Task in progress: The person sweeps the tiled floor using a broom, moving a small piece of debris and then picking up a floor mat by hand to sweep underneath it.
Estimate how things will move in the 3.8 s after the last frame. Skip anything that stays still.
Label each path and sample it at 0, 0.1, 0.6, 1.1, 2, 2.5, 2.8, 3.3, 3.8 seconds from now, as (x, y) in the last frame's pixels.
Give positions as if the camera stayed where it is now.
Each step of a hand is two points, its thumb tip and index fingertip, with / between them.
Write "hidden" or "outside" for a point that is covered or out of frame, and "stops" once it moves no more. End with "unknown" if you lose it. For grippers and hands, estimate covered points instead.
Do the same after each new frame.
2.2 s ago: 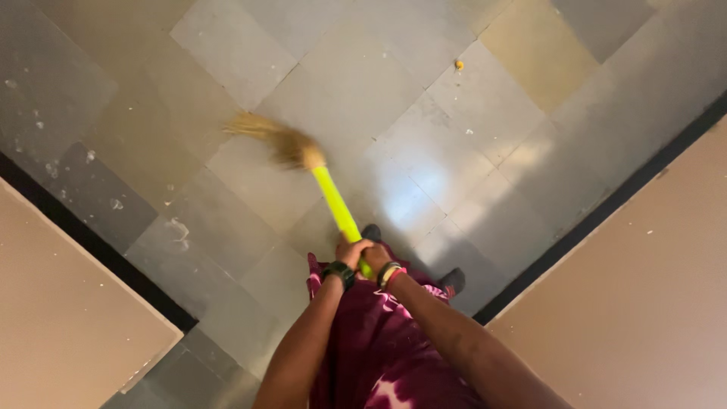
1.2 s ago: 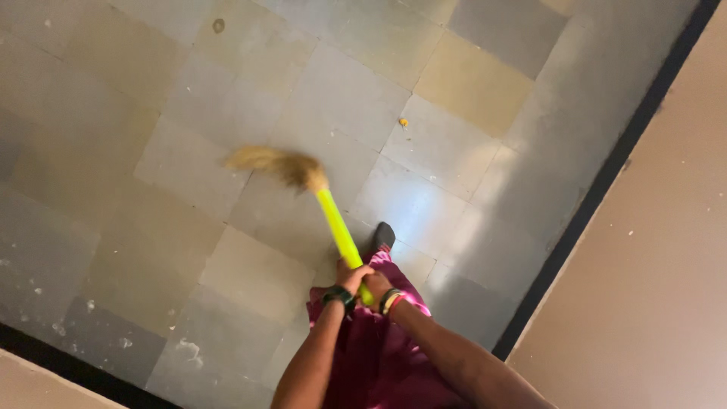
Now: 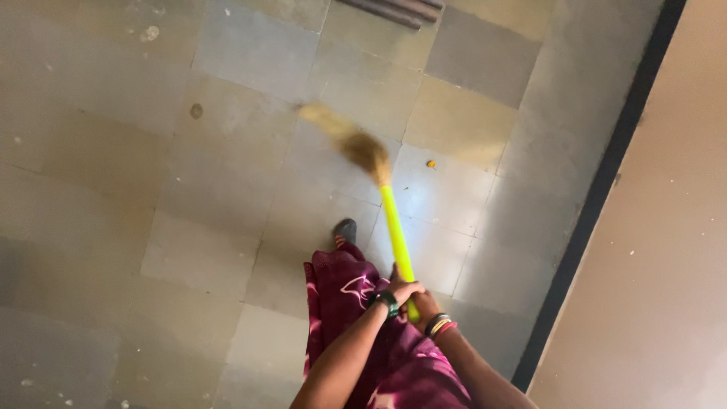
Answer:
grass broom with lime green handle: (386, 198) (404, 186) (284, 146) (422, 124) (459, 249) (422, 302) (471, 302) (525, 341) (475, 281)
left hand: (422, 284)/(403, 265) (423, 275)/(403, 252) (343, 241)/(311, 230) (417, 204)/(405, 180) (469, 344)/(445, 310) outside/(430, 397) outside/(463, 383) outside/(442, 396) (422, 328)/(417, 300)
right hand: (409, 288)/(401, 291) (412, 277)/(403, 279) (335, 231)/(332, 228) (401, 205)/(398, 205) (453, 341)/(446, 342) outside/(427, 407) (467, 402)/(458, 399) outside (407, 315)/(404, 309)

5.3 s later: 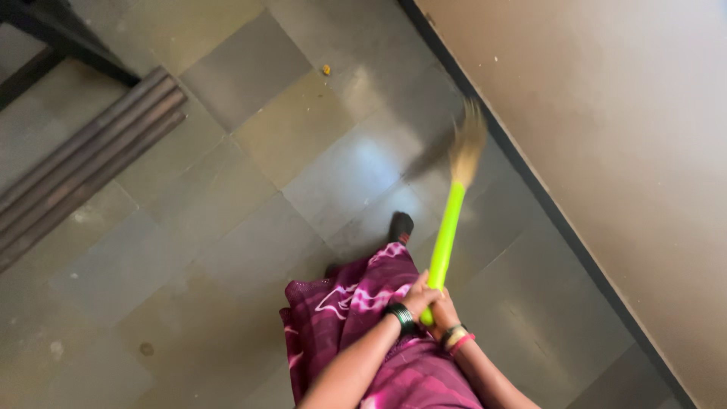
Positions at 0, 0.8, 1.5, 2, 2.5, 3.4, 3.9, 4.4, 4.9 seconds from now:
grass broom with lime green handle: (454, 204) (436, 87) (367, 35) (402, 85) outside (336, 49) (293, 124) (314, 33) (400, 38)
left hand: (444, 292)/(432, 266) (465, 183)/(449, 167) (384, 90)/(380, 90) (420, 144)/(418, 142) (358, 39)/(339, 49) (421, 73)/(401, 80) (374, 113)/(359, 127) (418, 61)/(389, 67) (512, 31)/(516, 41)
right hand: (428, 284)/(426, 278) (450, 182)/(445, 181) (376, 104)/(370, 110) (404, 155)/(397, 157) (353, 69)/(348, 75) (435, 105)/(427, 100) (382, 133)/(381, 135) (414, 77)/(412, 76) (509, 55)/(516, 66)

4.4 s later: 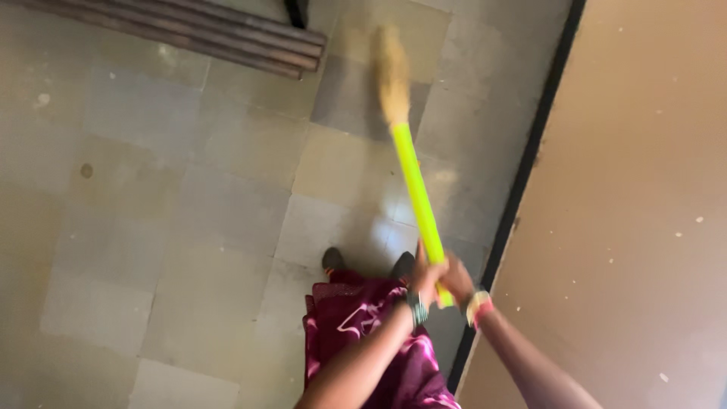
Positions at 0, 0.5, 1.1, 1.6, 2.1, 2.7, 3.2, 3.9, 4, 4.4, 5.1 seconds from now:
grass broom with lime green handle: (409, 161) (464, 226) (455, 274) (499, 180) (503, 253) (463, 42) (468, 139) outside outside (587, 11) (499, 39)
small orange piece of debris: (416, 159) (418, 154) (523, 16) (523, 16) (523, 16) (523, 16) (523, 16) outside outside outside outside
left hand: (442, 268)/(426, 242) (528, 328)/(525, 334) (545, 376)/(530, 359) (561, 265)/(553, 262) (501, 338)/(491, 319) (437, 97)/(432, 99) (446, 190)/(441, 192) (503, 42)/(501, 48) (516, 51)/(512, 53) (560, 77)/(548, 78) (481, 89)/(472, 96)
right hand: (431, 270)/(432, 265) (508, 337)/(504, 350) (526, 399)/(521, 399) (549, 275)/(544, 283) (473, 340)/(462, 340) (419, 110)/(409, 110) (430, 185)/(420, 184) (481, 53)/(473, 54) (494, 58)/(488, 58) (546, 80)/(534, 83) (465, 93)/(453, 96)

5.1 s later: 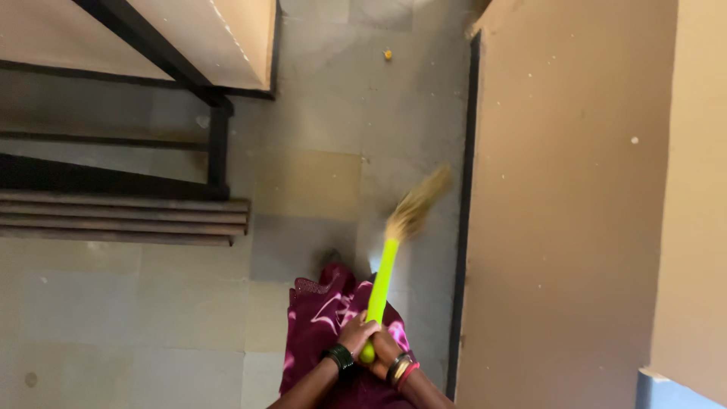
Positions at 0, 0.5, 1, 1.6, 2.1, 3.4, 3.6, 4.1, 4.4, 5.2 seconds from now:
grass broom with lime green handle: (389, 256) (375, 164) (330, 238) (363, 231) (390, 204) (250, 234) (267, 186) (268, 232) (341, 184) (357, 170)
left hand: (377, 321)/(376, 313) (373, 236)/(372, 228) (321, 296)/(321, 283) (430, 346)/(430, 332) (444, 267)/(447, 266) (336, 305)/(305, 290) (329, 254)/(310, 246) (345, 288)/(323, 277) (362, 265)/(349, 247) (400, 241)/(398, 239)
right hand: (367, 319)/(358, 319) (364, 233)/(352, 235) (305, 281)/(293, 289) (412, 348)/(408, 338) (438, 273)/(433, 273) (327, 306)/(320, 303) (323, 262)/(315, 263) (339, 297)/(334, 303) (356, 269)/(352, 268) (391, 254)/(386, 256)

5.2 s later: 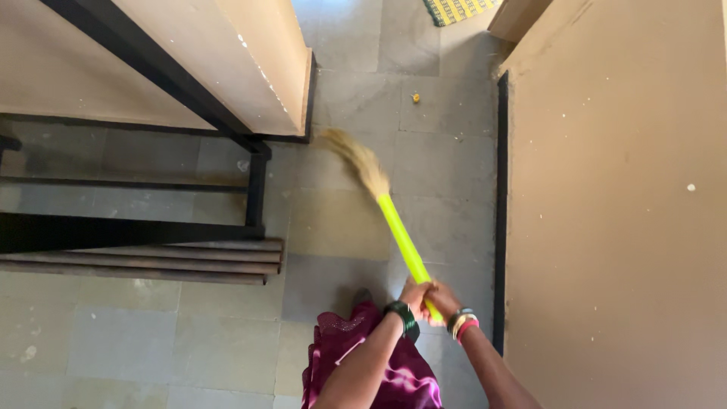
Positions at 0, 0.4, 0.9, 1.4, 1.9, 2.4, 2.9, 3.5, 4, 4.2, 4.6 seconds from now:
grass broom with lime green handle: (390, 214) (434, 274) (370, 205) (469, 241) (426, 182) (465, 161) (454, 141) (491, 92) (444, 47) (473, 90) (417, 66)
left hand: (436, 287)/(432, 285) (426, 384)/(421, 352) (370, 260)/(373, 254) (436, 322)/(434, 305) (401, 216)/(403, 220) (465, 251)/(450, 232) (446, 189)/(443, 189) (489, 146)/(476, 141) (460, 122)/(445, 107) (474, 172)/(462, 159) (424, 122)/(412, 123)
right hand: (426, 300)/(421, 302) (413, 340)/(403, 339) (361, 264)/(352, 268) (426, 324)/(422, 314) (396, 222)/(388, 227) (463, 247)/(456, 243) (438, 196)/(430, 199) (478, 154)/(470, 158) (458, 117)/(451, 117) (466, 167)/(463, 166) (422, 122)/(414, 126)

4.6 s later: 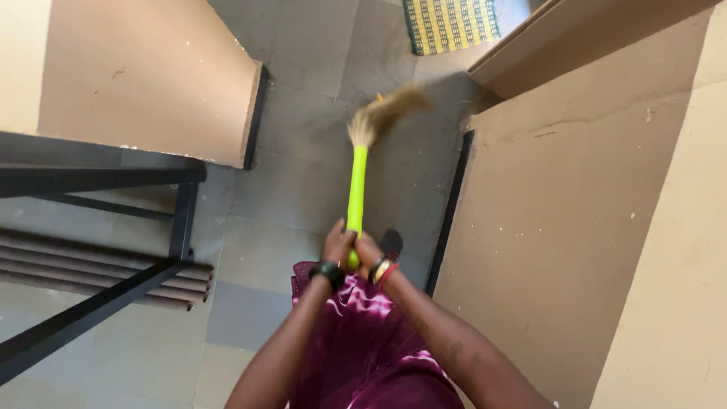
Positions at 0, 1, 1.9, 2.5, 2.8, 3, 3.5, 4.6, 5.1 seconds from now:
grass broom with lime green handle: (360, 162) (352, 168) (405, 157) (405, 212) (376, 119) (395, 104) (403, 156) (378, 81) (391, 105)
left hand: (354, 233)/(345, 220) (416, 224)/(412, 219) (464, 215)/(465, 220) (430, 288)/(425, 275) (388, 183)/(384, 175) (415, 187)/(398, 166) (397, 224)/(394, 222) (358, 143)/(360, 141) (364, 191)/(358, 165)
right hand: (351, 233)/(343, 234) (407, 234)/(403, 239) (456, 226)/(450, 227) (417, 286)/(410, 286) (376, 182)/(371, 182) (404, 183)/(399, 184) (379, 215)/(374, 221) (347, 136)/(345, 141) (353, 176)/(360, 171)

